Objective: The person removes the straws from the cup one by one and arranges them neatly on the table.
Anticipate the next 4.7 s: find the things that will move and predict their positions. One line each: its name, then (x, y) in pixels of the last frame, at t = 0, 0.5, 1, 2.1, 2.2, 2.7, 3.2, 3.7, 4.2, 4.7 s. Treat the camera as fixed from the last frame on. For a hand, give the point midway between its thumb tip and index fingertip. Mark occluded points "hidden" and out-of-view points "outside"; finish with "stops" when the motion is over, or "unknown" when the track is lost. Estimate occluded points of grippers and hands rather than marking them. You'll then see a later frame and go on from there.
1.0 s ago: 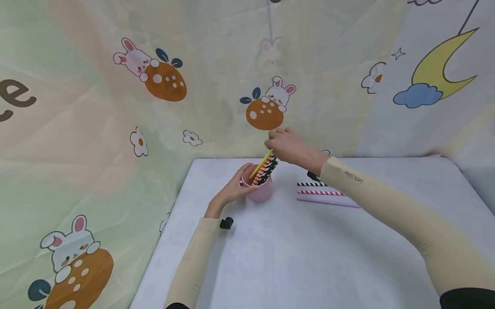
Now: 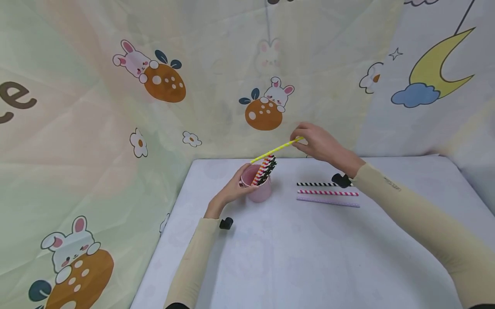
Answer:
yellow straw: (277, 149) (289, 155) (303, 171) (323, 205) (324, 206) (328, 210) stops
right hand: (294, 145) (308, 153) (326, 171) (345, 208) (346, 209) (351, 217) (352, 220) (352, 219) (351, 219) (348, 213)

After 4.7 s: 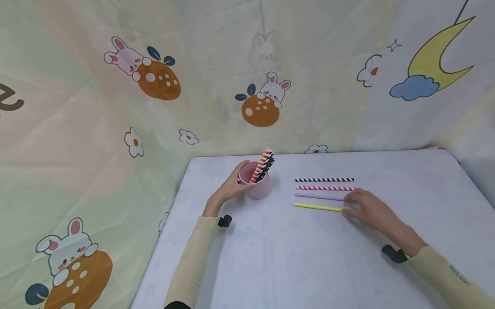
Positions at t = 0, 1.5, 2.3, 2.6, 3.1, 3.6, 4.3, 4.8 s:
right hand: (347, 209) (301, 159) (266, 153) (261, 157) (259, 159) (261, 158) (262, 158) (264, 156)

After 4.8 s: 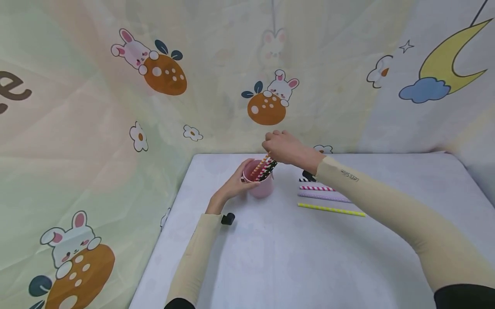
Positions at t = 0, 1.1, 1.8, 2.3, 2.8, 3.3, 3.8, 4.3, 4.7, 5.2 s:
orange and white striped straw: (264, 160) (272, 155) (284, 155) (300, 161) (315, 174) (326, 201) (331, 215) (332, 220) stops
right hand: (270, 155) (289, 149) (302, 153) (320, 162) (337, 177) (347, 205) (352, 221) (353, 227) stops

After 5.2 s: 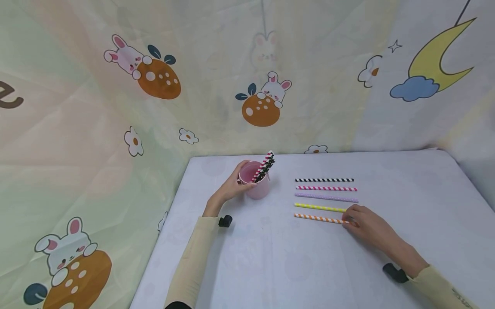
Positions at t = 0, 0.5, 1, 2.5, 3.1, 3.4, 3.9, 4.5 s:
right hand: (346, 226) (346, 220) (335, 209) (273, 164) (264, 162) stops

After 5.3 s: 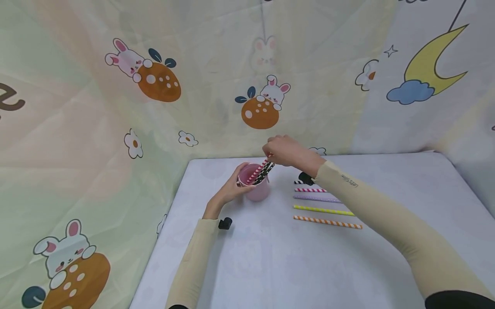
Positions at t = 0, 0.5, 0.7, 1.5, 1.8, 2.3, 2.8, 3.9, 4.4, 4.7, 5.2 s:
red and white striped straw: (261, 167) (264, 165) (265, 164) (273, 164) (281, 168) (298, 181) (311, 195) (325, 229) (327, 232) stops
right hand: (270, 161) (276, 158) (279, 158) (291, 162) (299, 169) (317, 183) (330, 199) (345, 234) (347, 239) stops

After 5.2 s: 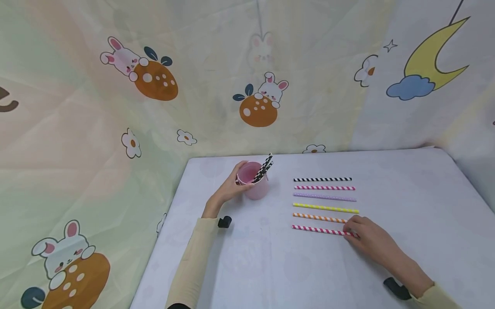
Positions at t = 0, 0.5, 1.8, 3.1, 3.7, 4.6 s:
right hand: (347, 238) (347, 239) (345, 232) (320, 202) (296, 187) (271, 170)

